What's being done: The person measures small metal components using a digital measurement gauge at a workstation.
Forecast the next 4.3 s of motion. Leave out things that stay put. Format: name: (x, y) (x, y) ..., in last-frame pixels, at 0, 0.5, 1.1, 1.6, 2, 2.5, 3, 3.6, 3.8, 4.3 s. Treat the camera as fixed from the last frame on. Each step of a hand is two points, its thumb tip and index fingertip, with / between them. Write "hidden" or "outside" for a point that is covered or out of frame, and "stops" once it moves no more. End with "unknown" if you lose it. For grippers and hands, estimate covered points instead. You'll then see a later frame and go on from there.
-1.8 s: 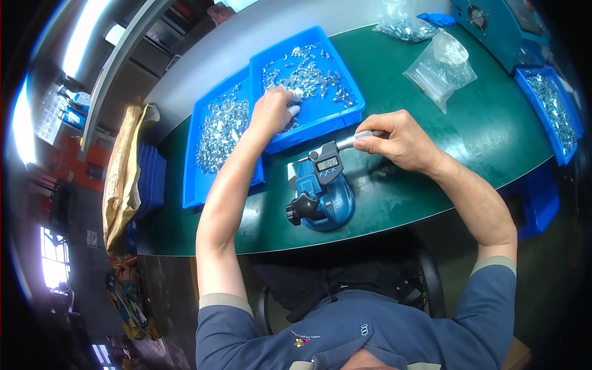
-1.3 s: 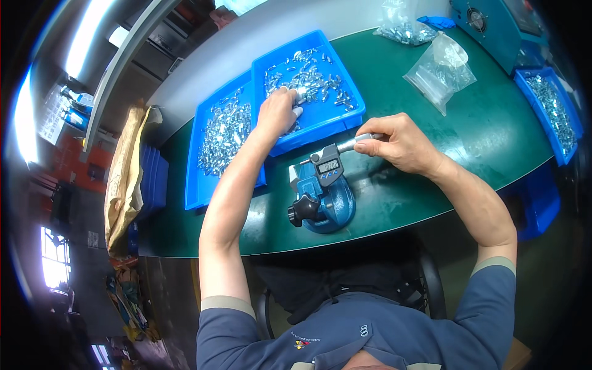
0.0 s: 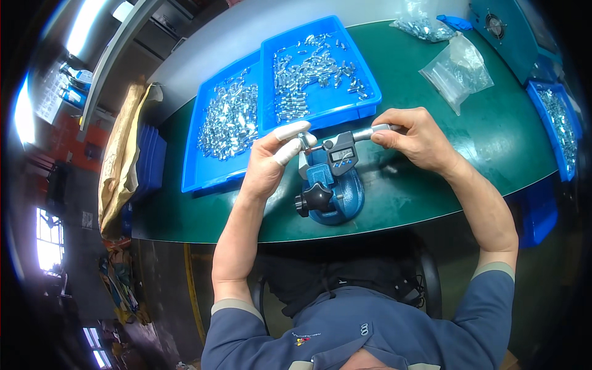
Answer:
small metal component: hidden hidden hidden hidden hidden hidden hidden hidden (316, 127) (304, 142)
left hand: (298, 144)/(304, 125) (302, 144)/(307, 126) (303, 144)/(309, 128) (300, 139)/(308, 124) (303, 141)/(309, 125) (241, 112)/(237, 98) (286, 86)/(286, 74) (318, 97)/(321, 81) (311, 130)/(313, 111) (300, 148)/(300, 127)

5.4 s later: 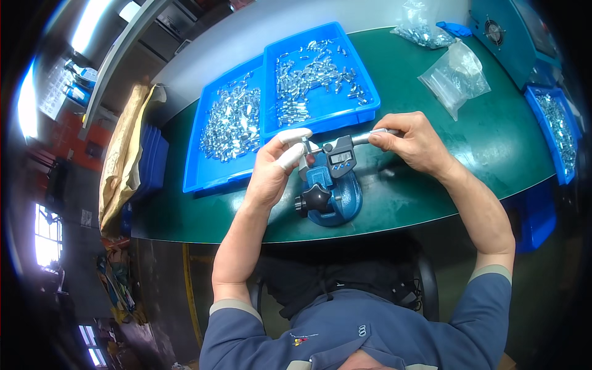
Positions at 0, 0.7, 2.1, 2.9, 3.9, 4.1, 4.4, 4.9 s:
left hand: (302, 148)/(306, 133) (236, 105)/(232, 92) (303, 146)/(305, 132) (304, 147)/(306, 134) (304, 147)/(307, 131) (304, 147)/(306, 131) (266, 121)/(264, 106) (296, 104)/(298, 96)

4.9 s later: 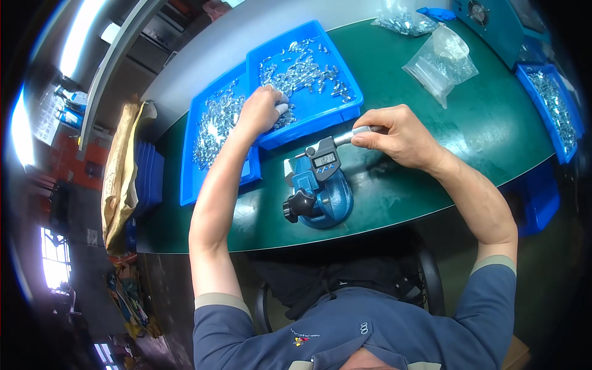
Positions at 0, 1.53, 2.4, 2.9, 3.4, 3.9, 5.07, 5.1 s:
left hand: (283, 107)/(284, 98) (289, 137)/(292, 140) (291, 144)/(297, 139) (293, 152)/(298, 135) (295, 149)/(300, 135) (294, 144)/(302, 131) (299, 143)/(305, 134) (299, 143)/(305, 134)

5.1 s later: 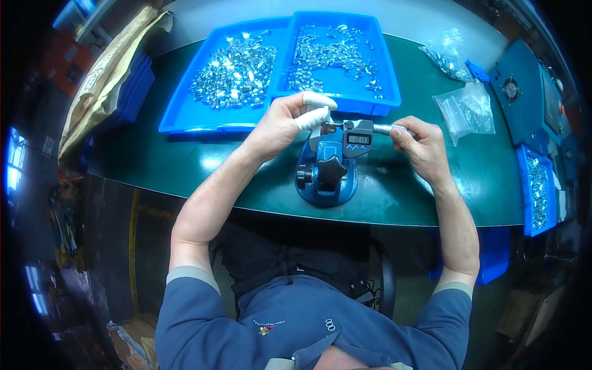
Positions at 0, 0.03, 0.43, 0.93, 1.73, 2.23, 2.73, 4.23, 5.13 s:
left hand: (328, 113)/(334, 108) (328, 113)/(334, 108) (326, 113)/(332, 107) (327, 114)/(333, 108) (308, 96)/(314, 90) (308, 81)/(313, 70) (315, 83)/(318, 75) (318, 118)/(330, 109) (315, 113)/(325, 104)

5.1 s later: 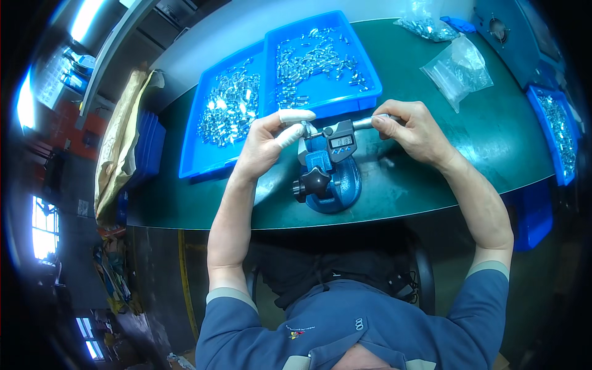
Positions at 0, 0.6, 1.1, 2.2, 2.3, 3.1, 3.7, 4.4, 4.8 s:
left hand: (302, 128)/(310, 116) (304, 127)/(310, 116) (304, 127)/(311, 117) (299, 104)/(299, 97) (297, 102)/(296, 94) (291, 100)/(293, 90) (295, 125)/(301, 115) (301, 126)/(308, 117) (301, 126)/(308, 118)

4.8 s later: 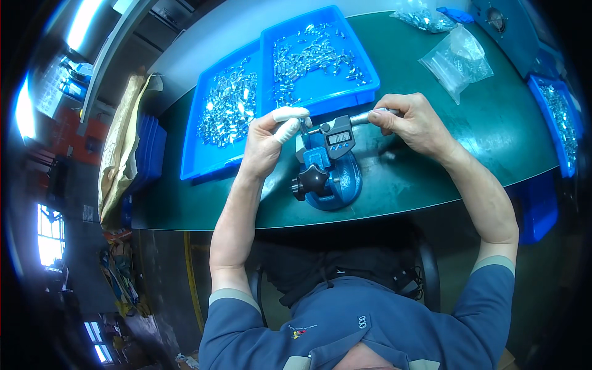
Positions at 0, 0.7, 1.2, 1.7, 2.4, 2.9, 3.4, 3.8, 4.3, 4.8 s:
small metal component: hidden hidden hidden hidden hidden (297, 112) (303, 132) stops
left hand: (298, 123)/(306, 114) (297, 121)/(304, 110) (269, 102)/(269, 90) (295, 108)/(301, 94) (307, 88)/(305, 79) (295, 116)/(299, 105) (297, 137)/(300, 123) (296, 136)/(304, 125) (298, 135)/(305, 125) (301, 133)/(308, 126)

